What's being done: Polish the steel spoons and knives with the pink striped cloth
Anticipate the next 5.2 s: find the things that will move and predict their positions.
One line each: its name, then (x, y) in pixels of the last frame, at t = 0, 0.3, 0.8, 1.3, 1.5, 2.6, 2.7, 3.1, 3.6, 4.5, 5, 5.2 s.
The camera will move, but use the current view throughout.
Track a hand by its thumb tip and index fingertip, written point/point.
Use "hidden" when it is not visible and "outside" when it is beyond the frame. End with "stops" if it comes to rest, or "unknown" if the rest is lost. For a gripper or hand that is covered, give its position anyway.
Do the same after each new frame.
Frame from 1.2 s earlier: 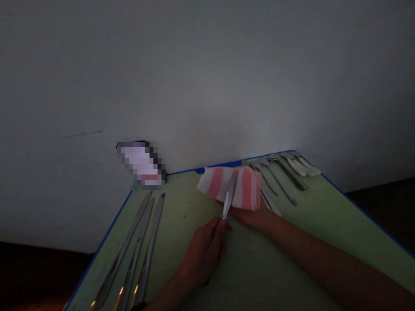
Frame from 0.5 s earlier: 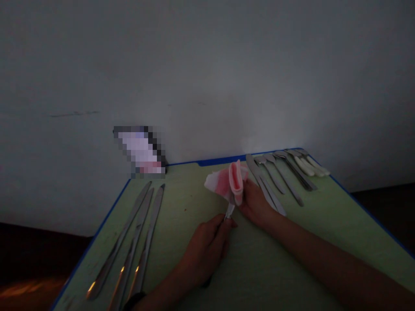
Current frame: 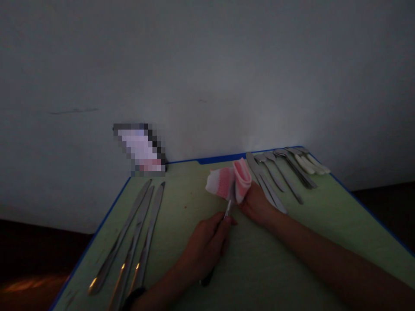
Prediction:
pink and white striped cloth: (230, 181) (231, 181) (231, 182) (227, 181) (232, 182) (229, 189) (229, 189) (226, 189) stops
steel table knife: (228, 213) (227, 213) (231, 217) (229, 213) (230, 213) (231, 219) stops
left hand: (231, 218)/(236, 227) (232, 217)/(236, 226) (236, 232)/(240, 225) (233, 224)/(236, 219) (233, 224)/(236, 219) (237, 229)/(240, 234) (237, 229)/(241, 232) (237, 230)/(241, 234) (237, 228)/(240, 231) (239, 230)/(241, 227) stops
right hand: (235, 177)/(232, 178) (235, 178)/(232, 178) (235, 179)/(233, 183) (243, 168)/(231, 170) (247, 168)/(238, 175) (230, 181)/(228, 186) (231, 180)/(228, 184) (230, 181)/(226, 184) (239, 177)/(230, 177) (232, 177)/(226, 184) stops

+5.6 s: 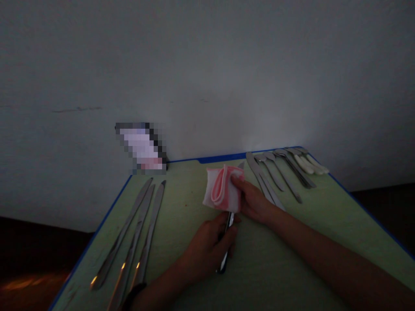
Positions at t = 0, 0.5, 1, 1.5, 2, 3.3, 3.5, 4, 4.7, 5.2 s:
pink and white striped cloth: (224, 188) (230, 179) (226, 183) (226, 185) (234, 179) (225, 182) stops
left hand: (238, 228)/(240, 225) (232, 226)/(234, 208) (234, 228)/(228, 198) (233, 229)/(228, 201) (236, 237)/(245, 214) (234, 229)/(233, 203) (233, 229)/(233, 202) (235, 230)/(234, 202) (235, 234)/(235, 204) (235, 234)/(237, 205)
right hand: (232, 177)/(224, 181) (240, 170)/(231, 171) (235, 172)/(227, 175) (237, 173)/(230, 177) (245, 167)/(234, 168) (232, 176)/(229, 179) (233, 176)/(228, 177) (240, 169)/(228, 171) (236, 174)/(229, 176) (240, 170)/(229, 170)

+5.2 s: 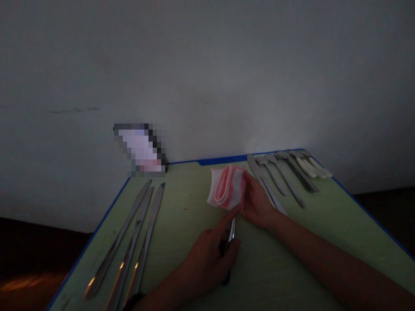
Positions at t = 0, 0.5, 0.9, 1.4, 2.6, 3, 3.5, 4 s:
pink and white striped cloth: (227, 187) (223, 187) (224, 186) (231, 186) hidden (254, 142) (216, 168) (227, 145)
steel table knife: (233, 221) (232, 218) (233, 219) (236, 230) (226, 192) (236, 188) (218, 194) (231, 187)
left hand: (236, 240)/(238, 210) (236, 240)/(234, 206) (235, 241)/(237, 210) (238, 269)/(251, 271) (223, 215)/(219, 214) (224, 211)/(227, 232) (217, 206)/(219, 231) (225, 212)/(226, 234)
right hand: (241, 173)/(230, 173) (233, 181)/(232, 191) (235, 178)/(230, 182) (242, 173)/(233, 175) unknown

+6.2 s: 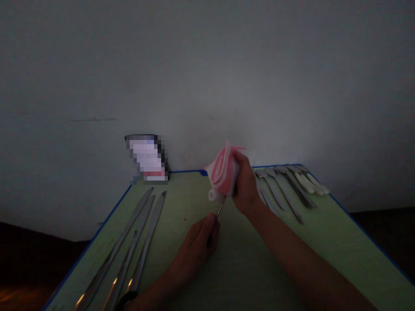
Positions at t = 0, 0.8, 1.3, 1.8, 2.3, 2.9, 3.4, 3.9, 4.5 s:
pink and white striped cloth: (223, 171) (214, 179) (213, 179) (211, 179) (235, 157) (202, 189) (242, 156) (212, 180) (227, 164)
steel table knife: (222, 202) (220, 203) (233, 198) (222, 197) (235, 191) (216, 190) (239, 193) (222, 196) (230, 196)
left hand: (215, 215)/(214, 240) (218, 217)/(225, 236) (222, 222)/(230, 236) (217, 216)/(223, 232) (223, 222)/(228, 241) (215, 212)/(219, 228) (226, 226)/(225, 249) (221, 220)/(222, 240) (224, 223)/(222, 244)
right hand: (238, 152)/(227, 162) (227, 161)/(221, 175) unknown

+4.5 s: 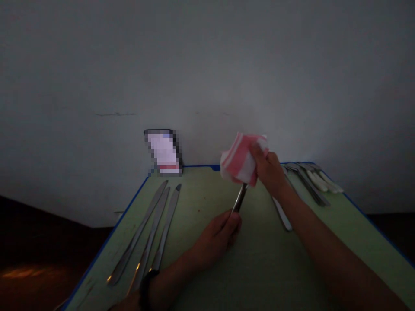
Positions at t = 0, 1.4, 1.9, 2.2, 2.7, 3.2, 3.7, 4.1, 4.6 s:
pink and white striped cloth: (243, 158) (252, 153) (228, 169) (253, 159) (292, 153) (268, 157) (234, 175) (226, 180) (252, 159)
steel table knife: (243, 189) (250, 189) (235, 191) (248, 191) (256, 190) (248, 192) (234, 201) (231, 201) (249, 194)
left hand: (238, 214)/(237, 234) (242, 219)/(238, 241) (235, 210)/(234, 232) (233, 210)/(243, 237) (236, 215)/(240, 237) (242, 220)/(232, 238) (241, 224)/(230, 240) (239, 224)/(232, 240) (245, 229)/(234, 255)
right hand: (249, 148)/(258, 168) (270, 135)/(266, 159) (237, 157)/(243, 178) (258, 145)/(251, 161) (288, 141)/(283, 154) (272, 143)/(266, 155) (247, 155)/(237, 168) (234, 161)/(227, 172) (264, 139)/(253, 149)

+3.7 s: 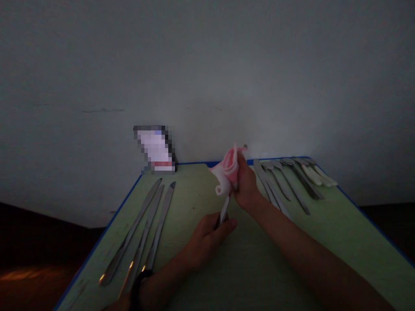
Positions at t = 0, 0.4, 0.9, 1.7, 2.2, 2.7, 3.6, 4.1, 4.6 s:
pink and white striped cloth: (228, 171) (220, 176) (246, 155) (225, 170) (245, 156) (241, 155) (233, 152) (243, 142) (224, 162)
steel table knife: (228, 197) (226, 198) (243, 190) (233, 196) (246, 185) (247, 180) (237, 179) (241, 177) (231, 184)
left hand: (235, 220)/(225, 237) (233, 220)/(226, 236) (239, 225)/(228, 251) (235, 219)/(230, 252) (243, 230)/(240, 238) (235, 217)/(241, 222) (232, 211)/(235, 222) stops
right hand: (240, 151)/(231, 164) (227, 157)/(221, 168) (258, 134)/(247, 144) (242, 150)/(230, 162) (254, 140)/(246, 144) unknown

